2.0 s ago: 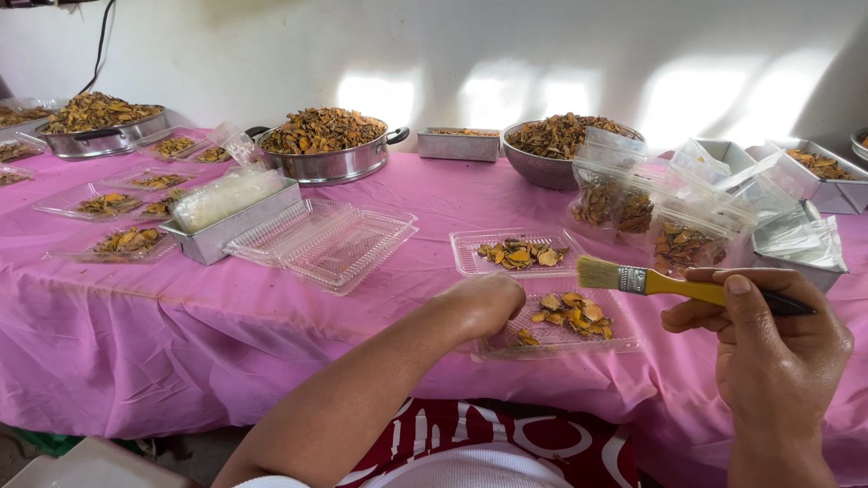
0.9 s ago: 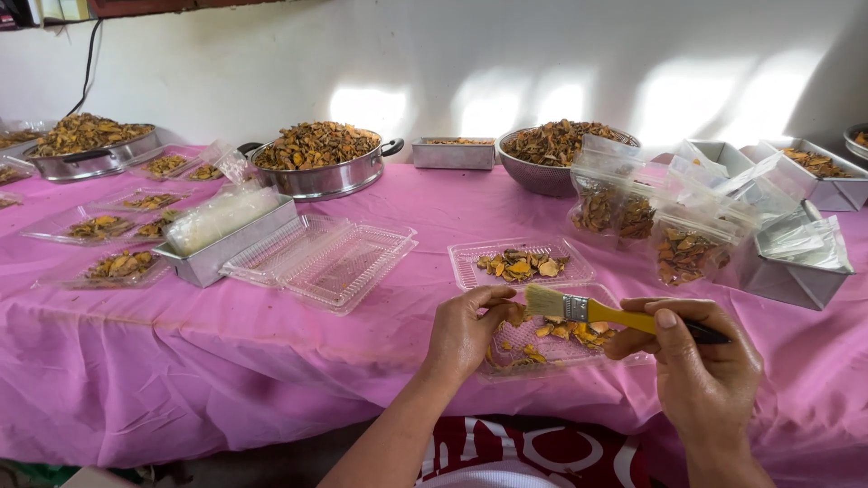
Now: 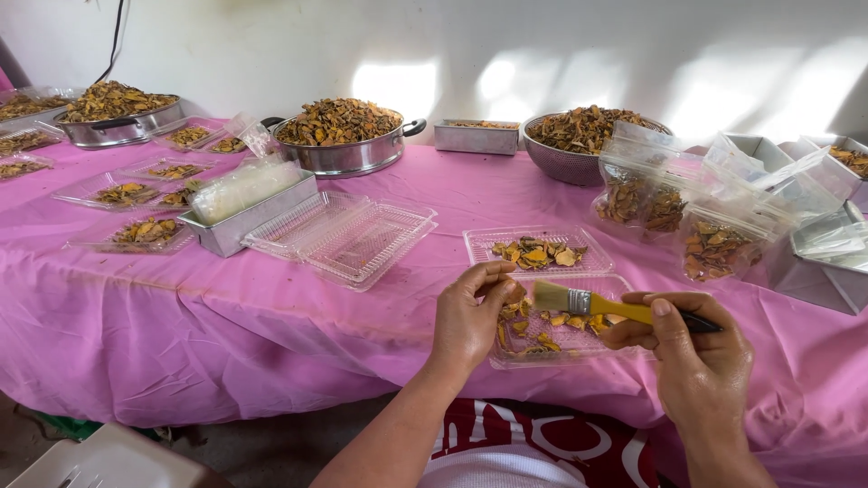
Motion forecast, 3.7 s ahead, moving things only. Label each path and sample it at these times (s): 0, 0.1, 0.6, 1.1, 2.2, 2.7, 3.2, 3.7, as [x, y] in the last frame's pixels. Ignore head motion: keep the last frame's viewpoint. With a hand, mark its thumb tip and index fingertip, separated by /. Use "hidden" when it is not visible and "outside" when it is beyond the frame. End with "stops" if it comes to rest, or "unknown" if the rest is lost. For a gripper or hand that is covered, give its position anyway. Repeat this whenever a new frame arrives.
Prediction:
yellow-handled paintbrush: [621, 309] [615, 311] [685, 288] [688, 293] [738, 282] [727, 289] [699, 298] [657, 294]
left hand: [514, 287]/[517, 268] [518, 283]/[521, 266] [547, 297]/[578, 271] [528, 324]/[543, 324] [582, 279]/[589, 264] [500, 323]/[523, 329] [544, 284]/[548, 281] [541, 278]/[539, 266]
right hand: [656, 305]/[642, 304] [662, 304]/[651, 302] [717, 282]/[713, 281] [724, 284]/[723, 289] [799, 277]/[785, 280] [782, 284]/[770, 287] [750, 296]/[747, 292] [700, 297]/[692, 293]

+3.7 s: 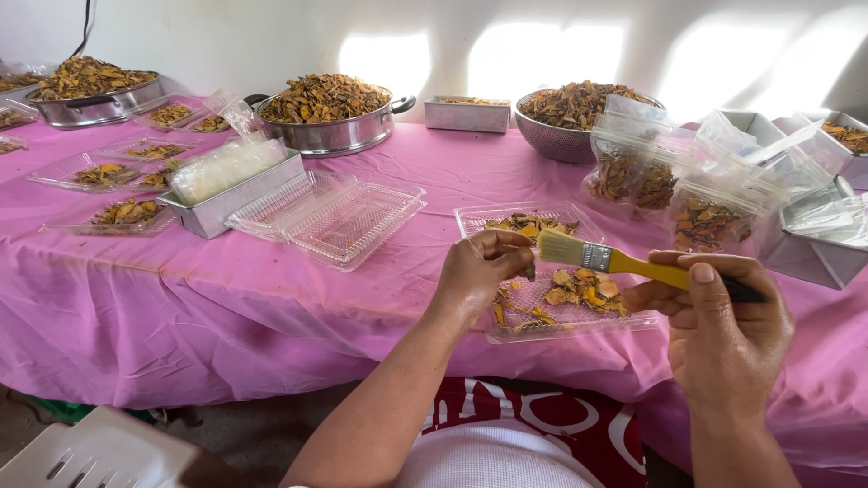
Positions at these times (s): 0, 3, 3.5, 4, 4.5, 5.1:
yellow-handled paintbrush: [647, 270] hidden [713, 262] [697, 279] [666, 259] [596, 126]

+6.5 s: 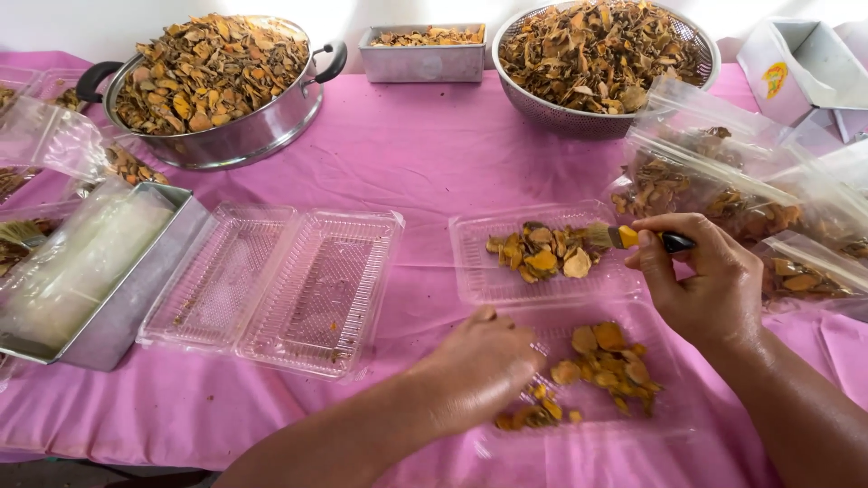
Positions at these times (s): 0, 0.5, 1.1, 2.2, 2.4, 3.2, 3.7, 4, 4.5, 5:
yellow-handled paintbrush: [635, 237] [630, 233] [640, 263] [627, 301] [639, 313] [630, 291] [656, 251] [657, 252] stops
clear clamshell container with dried slices: [559, 309] [543, 300] [543, 300] [543, 300] [543, 300] [543, 300] [543, 300] [543, 300] [543, 300] [543, 312]
dried turmeric slice: hidden hidden [497, 351] [507, 297] [510, 297] [512, 300] hidden hidden hidden hidden
left hand: [494, 384]/[518, 386] [484, 362]/[509, 361] [486, 330]/[537, 321] [512, 300]/[516, 252] [510, 292]/[512, 248] [524, 300]/[534, 246] [560, 353]/[600, 319] [507, 359]/[530, 370] [467, 367]/[490, 368] [480, 384]/[497, 391]
right hand: [648, 231]/[640, 224] [653, 225]/[649, 217] [679, 251]/[668, 243] [678, 290]/[658, 285] [691, 295]/[676, 292] [686, 255]/[666, 262] [703, 221]/[699, 229] [705, 228]/[695, 230] stops

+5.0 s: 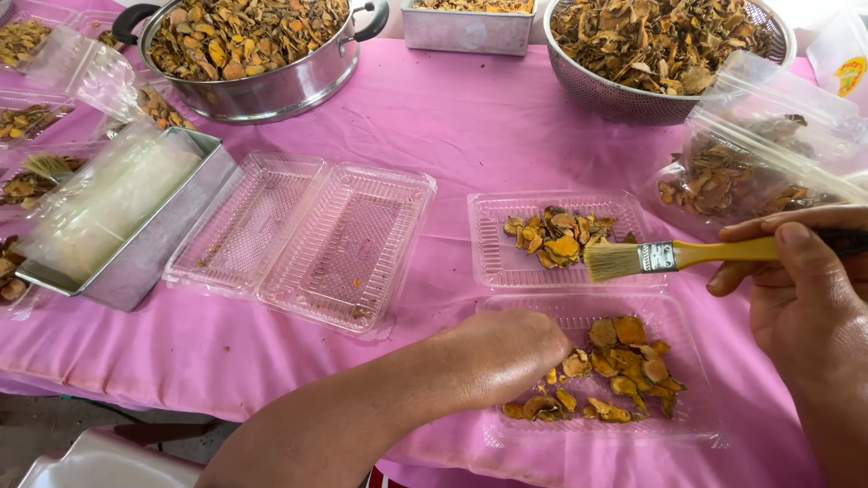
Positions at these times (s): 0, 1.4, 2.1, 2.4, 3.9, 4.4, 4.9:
yellow-handled paintbrush: [722, 252] [673, 295] [668, 279] [668, 278] [749, 246] [755, 254] [759, 256]
clear clamshell container with dried slices: [580, 301] [578, 296] [586, 261] stops
left hand: [504, 369]/[522, 378] [566, 336]/[605, 332] [530, 356]/[553, 371] [523, 350]/[527, 359] [599, 307]/[611, 253] [527, 344]/[550, 350] [530, 356]/[552, 376]
right hand: [786, 228]/[763, 229] [714, 281]/[694, 273] [691, 276]/[680, 268] [694, 272]/[684, 267] [841, 226]/[814, 228] [832, 238]/[809, 235] [822, 241]/[809, 237]

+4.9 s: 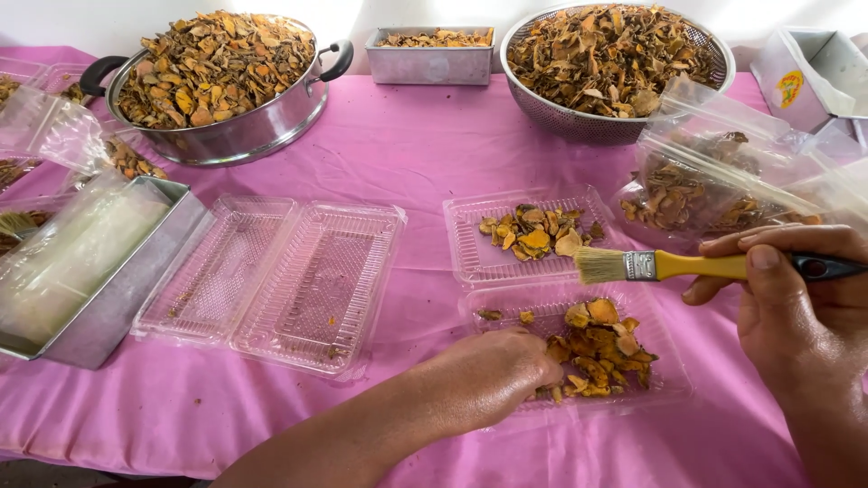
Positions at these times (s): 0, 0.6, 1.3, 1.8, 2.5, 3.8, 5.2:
yellow-handled paintbrush: [708, 267] [687, 316] [719, 255] [711, 266] [643, 297] [639, 304] [631, 308]
dried turmeric slice: hidden [536, 306] [571, 314] hidden hidden hidden hidden
left hand: [508, 380]/[529, 399] [545, 303]/[545, 293] [570, 331]/[582, 292] [521, 342]/[546, 348] [484, 371]/[510, 361] [509, 387]/[518, 397] unknown
right hand: [761, 250]/[751, 247] [748, 298]/[723, 295] [794, 234]/[771, 236] [778, 244]/[758, 241] [670, 286]/[659, 282] [659, 299]/[658, 293] [654, 304]/[643, 292]

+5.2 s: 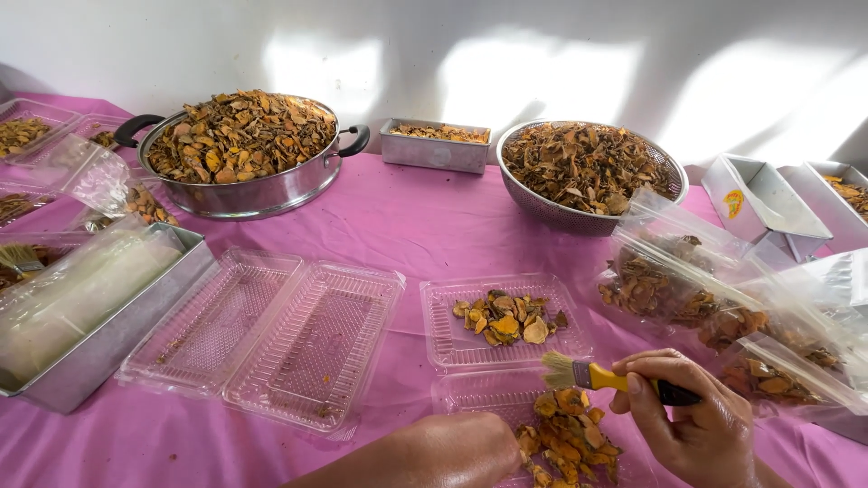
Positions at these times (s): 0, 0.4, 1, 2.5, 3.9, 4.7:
yellow-handled paintbrush: [613, 381] [616, 376] [642, 380] [653, 369] outside outside
right hand: [633, 379]/[623, 367] [632, 375]/[622, 368] [707, 390]/[683, 375] [696, 341]/[693, 341] outside outside

